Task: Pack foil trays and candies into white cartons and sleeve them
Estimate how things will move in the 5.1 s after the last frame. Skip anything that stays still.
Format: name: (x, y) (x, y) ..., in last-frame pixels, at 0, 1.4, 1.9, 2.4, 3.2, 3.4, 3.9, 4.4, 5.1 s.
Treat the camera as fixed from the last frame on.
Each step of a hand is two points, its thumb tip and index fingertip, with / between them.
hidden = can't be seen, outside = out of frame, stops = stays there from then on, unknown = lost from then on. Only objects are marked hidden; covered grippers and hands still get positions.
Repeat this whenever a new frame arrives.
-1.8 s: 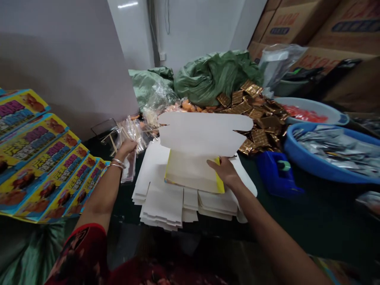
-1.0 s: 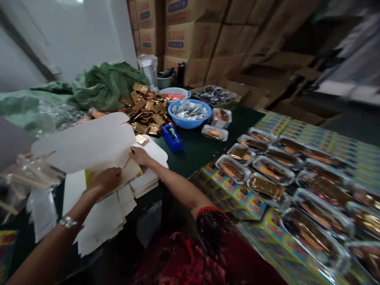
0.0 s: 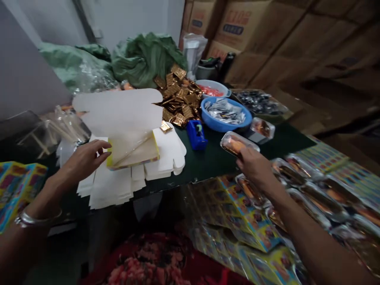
yellow printed carton with white interior: (132, 144) (140, 152) (140, 152) (140, 152) (132, 153) (134, 152) (133, 152) (132, 152) (136, 165)
filled foil tray: (239, 146) hidden hidden (152, 152) (148, 157) (147, 157) (144, 158) (144, 157) hidden
clear bag of orange candies: hidden (121, 88) (111, 81) (9, 147) (121, 166) (121, 166) (120, 167) (120, 167) hidden
left hand: (111, 152)/(112, 148) (131, 98)/(132, 97) (116, 85)/(114, 82) (34, 152)/(30, 147) (115, 161)/(121, 164) (131, 160)/(138, 160) (126, 157)/(129, 158) (92, 140)/(91, 144) (101, 182)/(108, 161)

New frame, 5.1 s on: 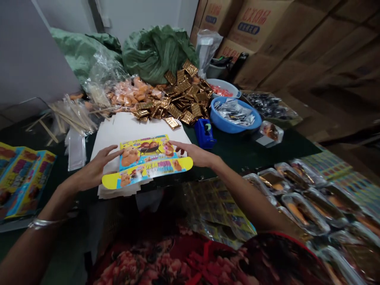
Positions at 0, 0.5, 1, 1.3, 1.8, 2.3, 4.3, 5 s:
yellow printed carton with white interior: (147, 158) (147, 157) (139, 139) (144, 135) (133, 140) (129, 141) (155, 138) (157, 139)
left hand: (116, 171)/(122, 151) (139, 183)/(142, 161) (123, 137)/(130, 134) (136, 136)/(136, 121) (105, 132)/(110, 134) (104, 131)/(108, 127) (140, 141)/(140, 125) (142, 140)/(149, 127)
right hand: (177, 159)/(168, 140) (150, 180)/(154, 162) (154, 144)/(151, 130) (153, 130)/(151, 127) (146, 137)/(141, 132) (142, 135)/(138, 134) unknown

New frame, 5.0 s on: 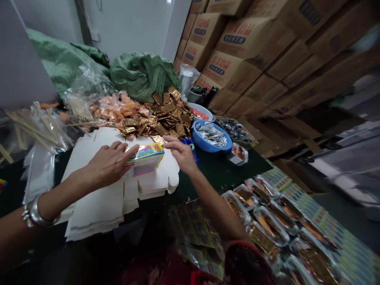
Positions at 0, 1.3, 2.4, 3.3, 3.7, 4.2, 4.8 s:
yellow printed carton with white interior: (144, 159) (137, 163) (135, 165) (137, 161) (135, 162) (142, 170) (138, 156)
blue tape dispenser: (190, 149) (191, 151) (198, 157) (192, 151) (187, 150) stops
left hand: (130, 162)/(138, 148) (134, 159)/(144, 149) (134, 171)/(148, 159) (133, 159)/(140, 147) (132, 159)/(139, 145) (120, 187)/(128, 165) (113, 179)/(122, 160)
right hand: (167, 155)/(158, 150) (206, 148)/(206, 157) (152, 162)/(152, 169) (204, 148)/(204, 153) (201, 162)/(207, 163) (139, 195)/(142, 199) (139, 164)/(144, 167)

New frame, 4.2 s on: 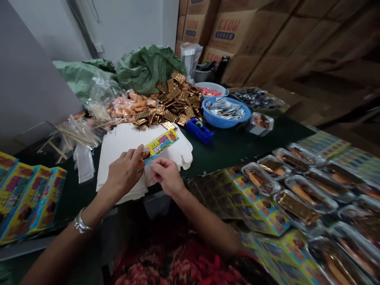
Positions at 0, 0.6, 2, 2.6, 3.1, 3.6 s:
yellow printed carton with white interior: (156, 150) (152, 141) hidden hidden hidden hidden
left hand: (140, 164)/(142, 147) (133, 159)/(137, 144) unknown
right hand: (152, 163)/(157, 169) (154, 148)/(158, 150) unknown

